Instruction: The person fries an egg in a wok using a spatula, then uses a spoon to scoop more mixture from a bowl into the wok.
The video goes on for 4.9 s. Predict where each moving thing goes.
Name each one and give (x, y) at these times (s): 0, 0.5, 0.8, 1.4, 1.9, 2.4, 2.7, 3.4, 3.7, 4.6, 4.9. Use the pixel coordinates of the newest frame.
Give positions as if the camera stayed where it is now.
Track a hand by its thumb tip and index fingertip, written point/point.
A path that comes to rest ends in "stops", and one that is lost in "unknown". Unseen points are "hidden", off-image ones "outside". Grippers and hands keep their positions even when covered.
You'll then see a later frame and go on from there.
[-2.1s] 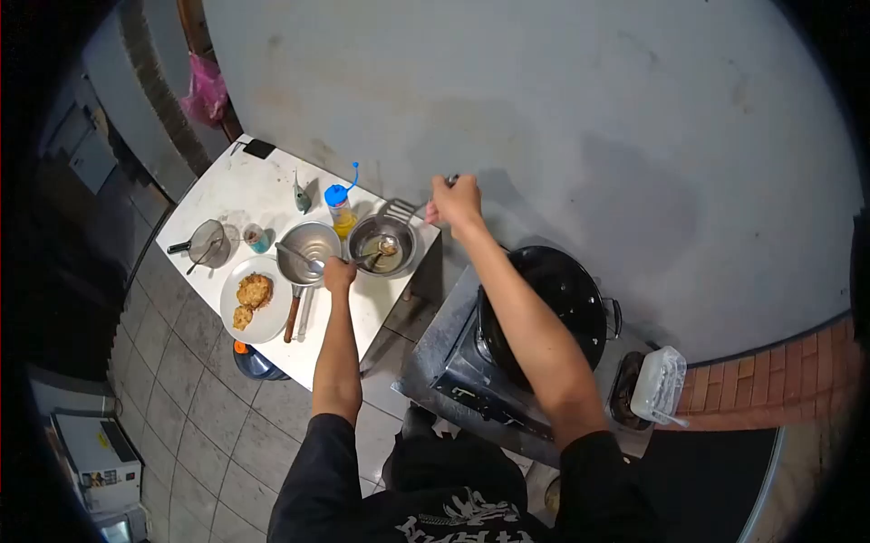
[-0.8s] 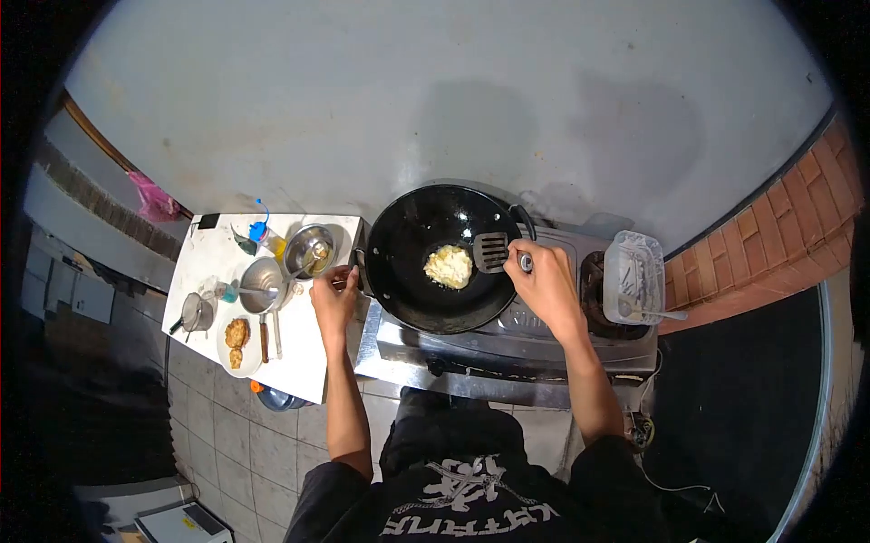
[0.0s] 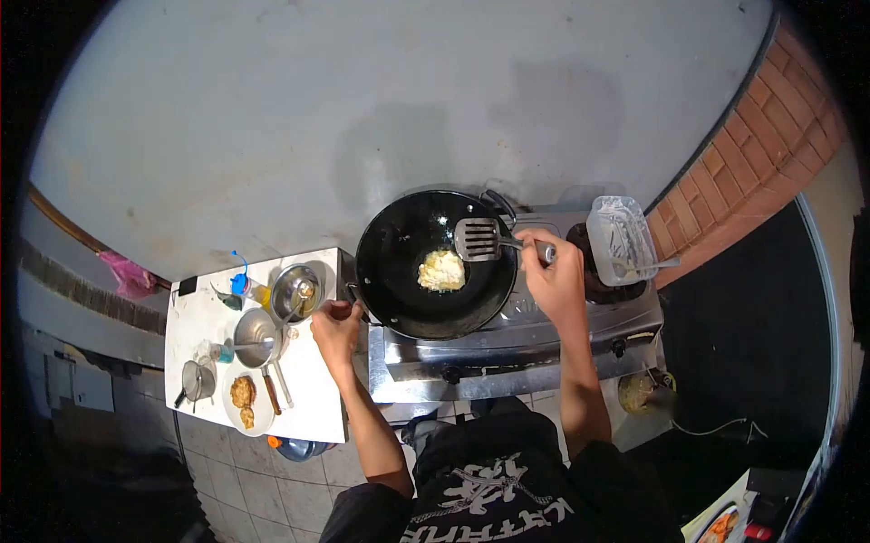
slotted metal spatula: (502, 243) (514, 255) (510, 254) (510, 245) (518, 237) (519, 237) (520, 236) (522, 239) (522, 240) (520, 233) (518, 241)
right hand: (525, 242)/(521, 238) (549, 267)/(539, 263) (535, 271)/(527, 259) (533, 251)/(524, 249) (548, 247)/(537, 241) (547, 245)/(535, 238) (549, 245)/(538, 238) (552, 247)/(542, 241) (551, 247)/(540, 242) (564, 240)/(547, 238) (566, 237)/(550, 241)

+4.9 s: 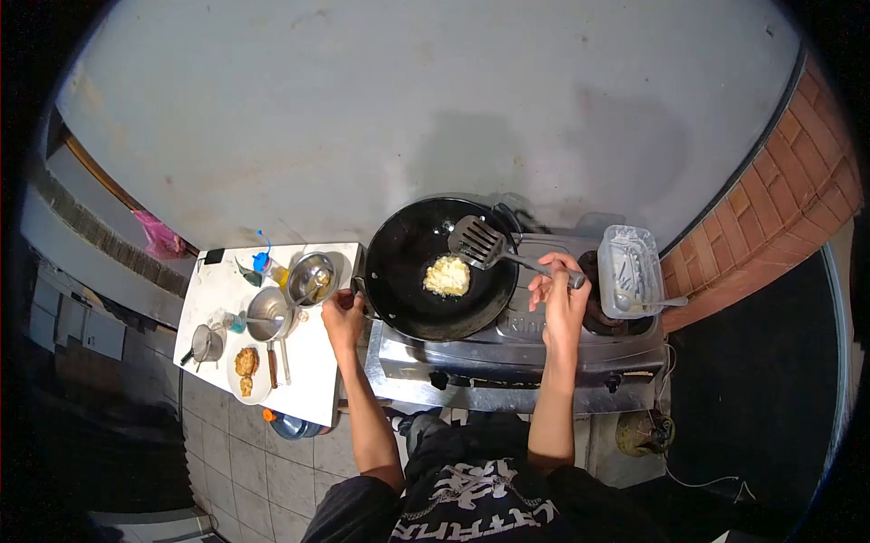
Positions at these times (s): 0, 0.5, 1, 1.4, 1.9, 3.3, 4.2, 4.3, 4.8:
slotted metal spatula: (510, 257) (517, 256) (521, 261) (520, 261) (510, 269) (484, 285) (472, 287) (472, 288) (454, 279)
left hand: (358, 293)/(350, 293) (356, 289)/(349, 291) (358, 293)/(350, 287) (356, 292)/(348, 287) (356, 287)/(346, 286) (334, 291)/(332, 309) (358, 291)/(348, 281) stops
right hand: (558, 259)/(542, 262) (556, 263)/(539, 261) (558, 265)/(541, 266) (557, 265)/(542, 266) (553, 264)/(536, 271) (529, 270)/(514, 286) (482, 290)/(483, 288) (481, 291)/(484, 289) (457, 274)/(469, 280)

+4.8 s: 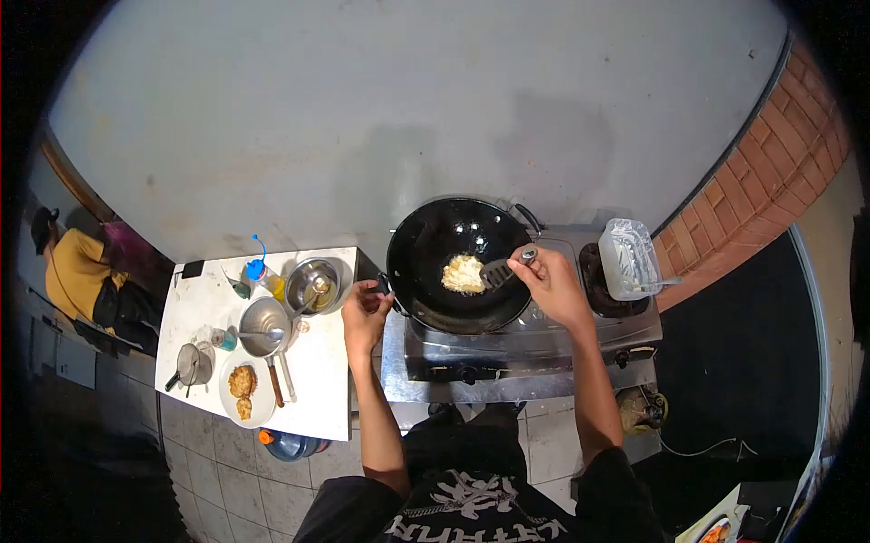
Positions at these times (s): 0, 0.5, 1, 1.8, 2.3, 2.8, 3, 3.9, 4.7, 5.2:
slotted metal spatula: (508, 267) (500, 272) (517, 253) (533, 247) (544, 249) (551, 254) (552, 253) (550, 252) (553, 251) (510, 282)
left hand: (392, 296)/(377, 285) (388, 296)/(374, 289) (390, 298)/(374, 295) (383, 303)/(367, 298) (392, 296)/(378, 290) (391, 296)/(377, 292) (389, 295)/(377, 292) (389, 292)/(375, 290) (381, 277)/(367, 277) (383, 246)/(379, 240)
right hand: (513, 262)/(521, 267) (513, 249)/(514, 262) (546, 220)/(538, 235) (571, 230)/(555, 238) (574, 250)/(559, 252) (583, 249)/(569, 253) (584, 246)/(569, 250) (585, 241)/(568, 244) (591, 251)/(572, 251) (548, 286)/(533, 283)

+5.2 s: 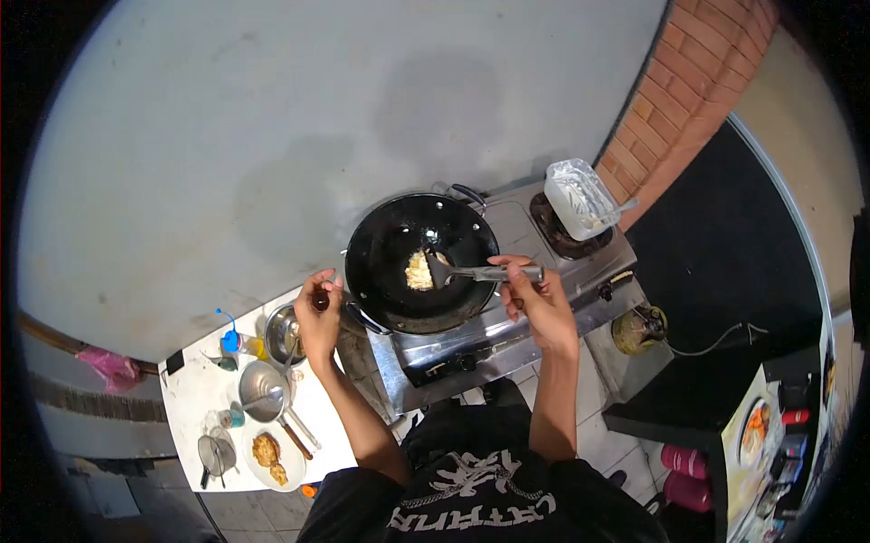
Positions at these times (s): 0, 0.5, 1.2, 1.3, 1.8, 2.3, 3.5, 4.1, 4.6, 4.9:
slotted metal spatula: (473, 271) (466, 292) (452, 302) (450, 299) (469, 286) (465, 295) (429, 281) (433, 283) (444, 283) (452, 281)
left hand: (339, 279)/(333, 274) (358, 296)/(357, 296) (368, 319)/(361, 310) (369, 319)/(363, 310) (367, 322)/(362, 311) (371, 326)/(368, 319) stops
right hand: (511, 263)/(495, 264) (492, 288)/(478, 293) (468, 295)/(466, 300) (473, 293)/(468, 298) (473, 283)/(478, 286) (470, 286)/(478, 290) (427, 252)/(445, 259) (440, 256)/(454, 262) (453, 267)/(464, 270) (467, 264)/(472, 268)

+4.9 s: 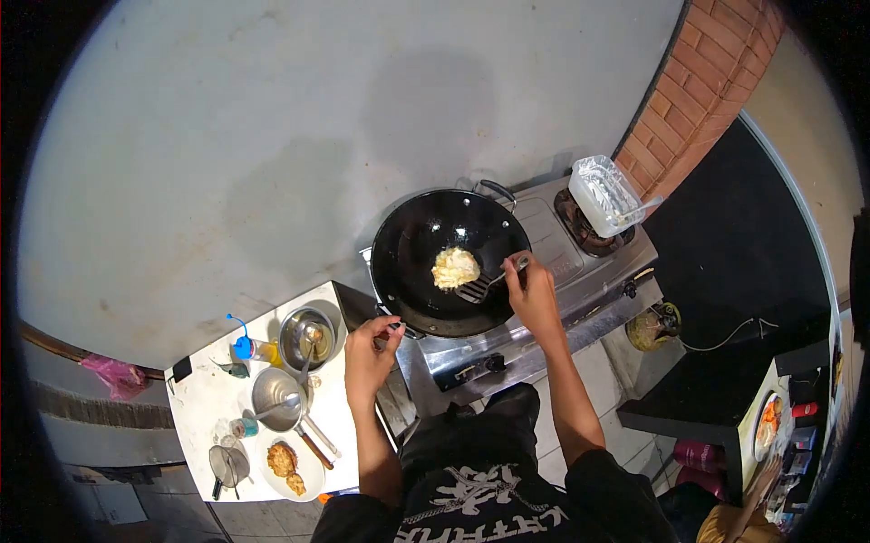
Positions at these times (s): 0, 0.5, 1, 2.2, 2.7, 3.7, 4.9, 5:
slotted metal spatula: (491, 281) (504, 272) (497, 266) (499, 235) (519, 238) (505, 272) (509, 270) (517, 273)
left hand: (401, 330)/(397, 321) (402, 331)/(397, 321) (404, 331)/(397, 319) (404, 331)/(395, 326) (397, 329)/(388, 331) stops
right hand: (507, 263)/(511, 267) (516, 249)/(520, 252) (512, 243)/(511, 245) (499, 219)/(500, 213) (523, 219)/(528, 219) (489, 250)/(513, 252) (495, 236)/(508, 237) (497, 233)/(510, 235)

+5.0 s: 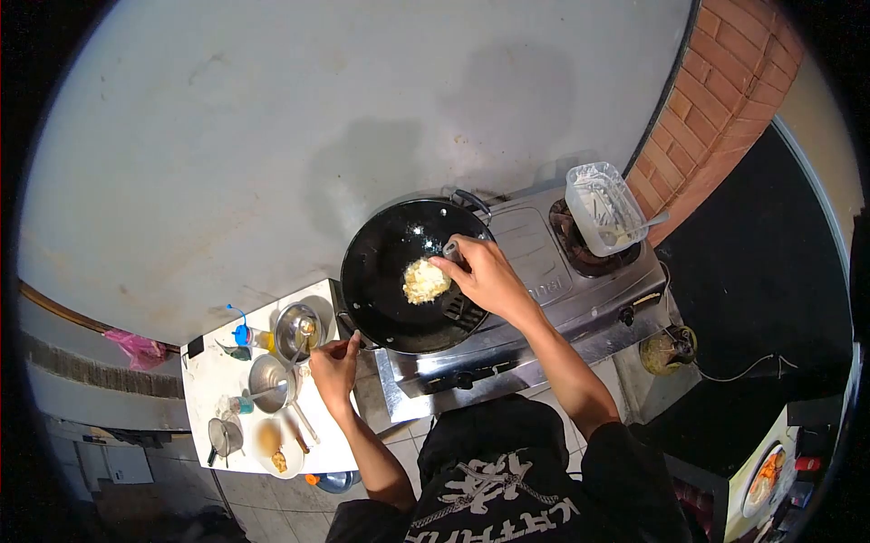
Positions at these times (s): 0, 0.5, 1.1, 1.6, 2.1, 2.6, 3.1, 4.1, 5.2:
slotted metal spatula: (458, 299) (446, 303) (451, 281) (457, 271) (452, 275) (450, 278) (458, 282) (431, 271) (408, 271)
pale egg fritter: (426, 280) (425, 280) (424, 277) (422, 271) (412, 274) (414, 275) (422, 275) (408, 279) (409, 293)
left hand: (357, 334)/(346, 343) (356, 336)/(346, 344) (357, 337)/(347, 346) (356, 337)/(346, 344) (356, 337)/(346, 345) (359, 337)/(346, 345) (360, 341)/(349, 345) (344, 346)/(338, 352) (335, 360)/(332, 366)
right hand: (437, 256)/(457, 257) (438, 270)/(455, 267) (449, 255)/(463, 256) (464, 259)/(470, 261) (461, 263)/(465, 267) (462, 267)/(463, 269) (473, 268)/(472, 270) (433, 239)/(442, 240) (411, 241)/(422, 246)

